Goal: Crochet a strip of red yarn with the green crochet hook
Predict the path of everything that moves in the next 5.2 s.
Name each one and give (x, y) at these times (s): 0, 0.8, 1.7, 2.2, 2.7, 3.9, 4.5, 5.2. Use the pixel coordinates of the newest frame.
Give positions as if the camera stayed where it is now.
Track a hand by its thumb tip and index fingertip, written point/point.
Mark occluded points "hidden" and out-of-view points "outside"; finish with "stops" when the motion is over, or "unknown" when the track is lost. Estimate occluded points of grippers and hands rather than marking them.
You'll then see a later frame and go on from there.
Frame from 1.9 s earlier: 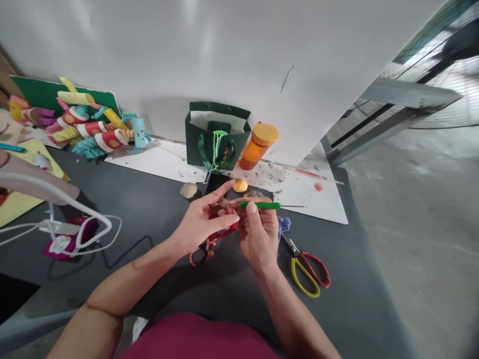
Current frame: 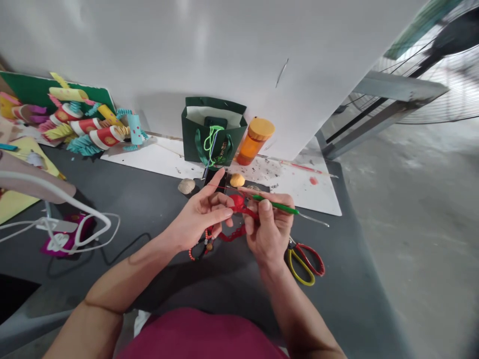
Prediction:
green crochet hook: (278, 205) (290, 201) (269, 218) (269, 198) (252, 223) (257, 204) (264, 206) (252, 200)
red crocheted strip: (235, 233) (243, 215) (235, 228) (236, 237) (228, 233) (230, 225) stops
left hand: (237, 210)/(224, 168) (238, 213)/(224, 163) (233, 209)/(231, 178) (237, 213)/(236, 179) (235, 206)/(228, 171) (236, 214)/(242, 189) (233, 206)/(230, 177) (237, 222)/(242, 184)
right hand: (262, 198)/(261, 202) (273, 199)/(267, 202) (247, 212)/(245, 207) (259, 195)/(253, 199) (234, 212)/(232, 209) (243, 200)/(241, 203) (245, 202)/(243, 202) (244, 199)/(238, 202)

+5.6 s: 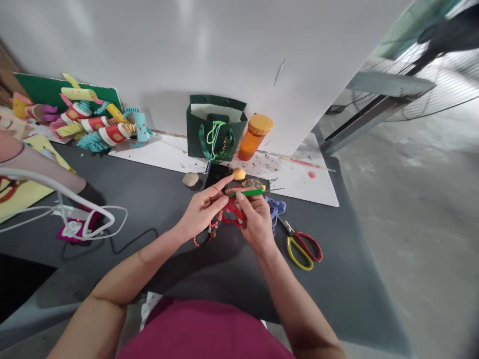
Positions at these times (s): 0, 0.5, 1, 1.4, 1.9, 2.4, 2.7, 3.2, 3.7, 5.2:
green crochet hook: (248, 193) (219, 195) (192, 202) (188, 224) (186, 225) stops
red crocheted strip: (233, 213) (219, 219) (225, 233) (223, 250) (220, 251) stops
left hand: (233, 200)/(236, 179) (207, 206)/(216, 193) (180, 217)/(190, 203) (177, 238)/(185, 226) (175, 238)/(184, 228) (176, 236)/(183, 226) (174, 235)/(180, 223) stops
right hand: (236, 192)/(233, 194) (228, 227)/(228, 234) (271, 245)/(270, 249) (275, 264)/(272, 259) (237, 283)/(239, 254) (264, 290)/(262, 266) (267, 274)/(261, 271) (271, 273)/(259, 266) (275, 289)/(266, 273) (276, 278)/(269, 273)

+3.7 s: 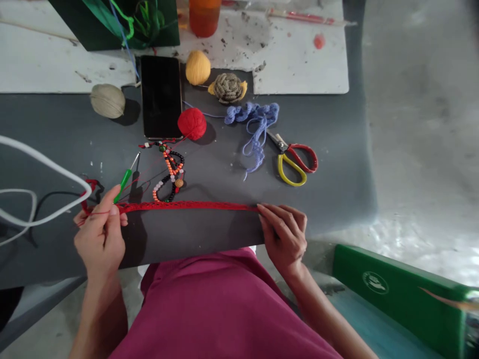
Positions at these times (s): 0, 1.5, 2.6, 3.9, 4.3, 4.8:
left hand: (115, 207)/(124, 188) (114, 207)/(119, 185) (115, 205)/(123, 184) (117, 205)/(116, 183) stops
right hand: (264, 216)/(253, 206) (264, 206)/(256, 205) (276, 204)/(265, 199) (271, 199)/(266, 190) (275, 195)/(267, 194) (267, 201)/(262, 198)

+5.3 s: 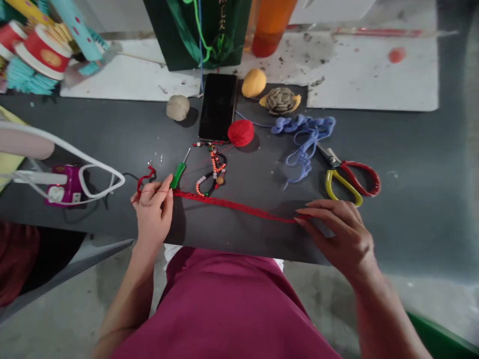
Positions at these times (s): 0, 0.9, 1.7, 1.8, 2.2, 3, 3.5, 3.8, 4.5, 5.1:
red crocheted strip: (223, 203) (211, 203) (214, 203) (213, 203) (206, 202) (241, 209) (239, 198) (241, 196) (247, 176) (242, 196)
left hand: (167, 191)/(172, 178) (148, 203)/(157, 197) (130, 194)/(135, 182) (119, 193)/(120, 180) (276, 210)/(281, 201) (282, 186)/(278, 184) (264, 171)/(265, 172) (260, 171)/(264, 173) (266, 175)/(263, 169) (269, 173)/(256, 180)
right hand: (301, 215)/(298, 214) (261, 217)/(258, 214) (285, 216)/(281, 222) (286, 216)/(281, 221) (284, 214)/(275, 222) (292, 179)/(286, 178) (271, 163)/(272, 171) (271, 153)/(267, 168) (272, 160)/(267, 172) (281, 157)/(279, 176)

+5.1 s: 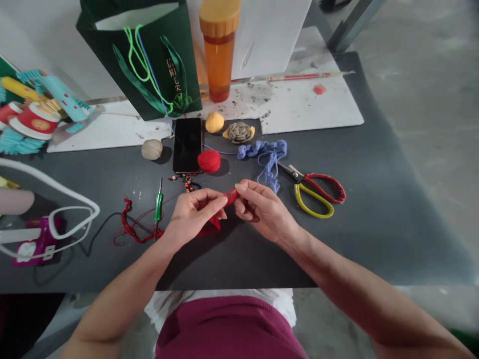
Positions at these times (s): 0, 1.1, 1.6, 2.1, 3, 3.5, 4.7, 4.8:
red crocheted strip: (213, 224) (209, 226) (210, 225) (211, 225) (211, 226) (210, 226) (223, 211) (225, 208)
left hand: (233, 198)/(226, 206) (229, 201)/(224, 207) (226, 202)/(222, 208) (229, 203)/(225, 211) (227, 204)/(224, 211) (229, 206)/(226, 212) (233, 213)/(230, 216) (232, 211)/(231, 214)
right hand: (235, 183)/(244, 200) (233, 191)/(236, 199) (243, 185)/(238, 192) (235, 199)/(238, 195) (243, 192)/(249, 197) (241, 192)/(238, 192) (233, 199)/(243, 203) (235, 196)/(244, 202)

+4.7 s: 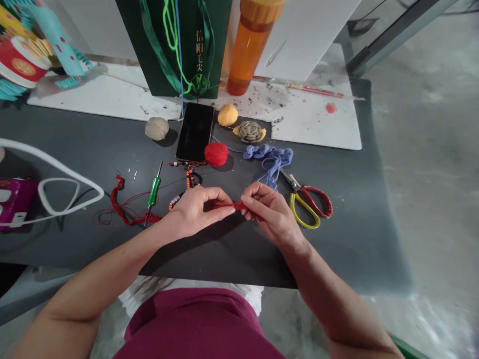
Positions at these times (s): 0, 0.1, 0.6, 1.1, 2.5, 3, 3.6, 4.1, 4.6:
red crocheted strip: (225, 206) (227, 204) (234, 206) (236, 209) (222, 212) (220, 210) (222, 211) (232, 214) (236, 223)
left hand: (234, 209)/(229, 212) (233, 207)/(230, 210) (231, 205)/(230, 213) (234, 208)/(229, 217) (235, 217)/(226, 219) (234, 213)/(229, 216) (233, 217)/(226, 220) (232, 207)/(228, 219) (229, 218)/(213, 226)
right hand: (241, 196)/(245, 201) (243, 193)/(247, 201) (235, 201)/(237, 201) (240, 197)/(247, 203) (234, 203)/(238, 207) (230, 206)/(239, 211) (229, 207)/(238, 210) (228, 206)/(238, 210) (258, 218)/(256, 217)

